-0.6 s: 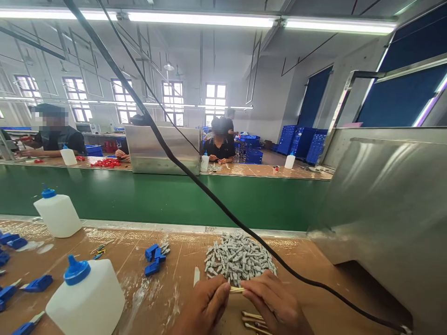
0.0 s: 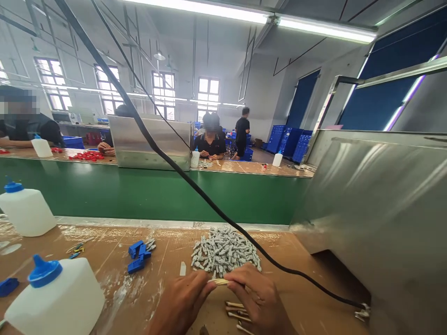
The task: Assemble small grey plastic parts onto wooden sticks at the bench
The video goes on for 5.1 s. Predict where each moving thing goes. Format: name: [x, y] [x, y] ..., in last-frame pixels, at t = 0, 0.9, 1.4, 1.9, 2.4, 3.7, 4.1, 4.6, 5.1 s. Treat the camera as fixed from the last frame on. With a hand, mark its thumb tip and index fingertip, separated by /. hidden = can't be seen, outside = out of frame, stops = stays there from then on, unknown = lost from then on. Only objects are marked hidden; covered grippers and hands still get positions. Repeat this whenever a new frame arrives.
small bunch of wooden sticks: [219, 282] [222, 281] [221, 288] stops
left hand: [215, 282]/[207, 298] [213, 272]/[206, 298] [215, 273]/[218, 280] [220, 282]/[214, 305] [219, 292]/[211, 304] [221, 293]/[218, 299] [218, 291]/[219, 294] [220, 293]/[217, 298] [219, 293]/[220, 294]
right hand: [233, 284]/[226, 282] [234, 287]/[225, 277] [232, 293]/[223, 286] [230, 295]/[223, 285] [231, 289]/[229, 296] [231, 291]/[229, 300] [231, 293]/[219, 284] [232, 290]/[230, 298] [232, 291]/[231, 301]

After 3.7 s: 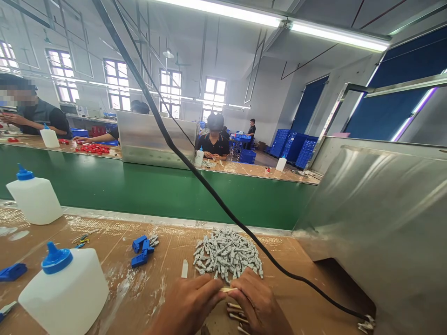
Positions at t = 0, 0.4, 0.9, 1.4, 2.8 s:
left hand: [225, 291]/[220, 297] [221, 289]/[221, 293] [224, 291]/[220, 296] [223, 291]/[222, 293] [215, 282]/[210, 289]
right hand: [235, 291]/[232, 299] [234, 293]/[223, 283] [235, 290]/[232, 297] [235, 290]/[233, 300] [237, 291]/[236, 304]

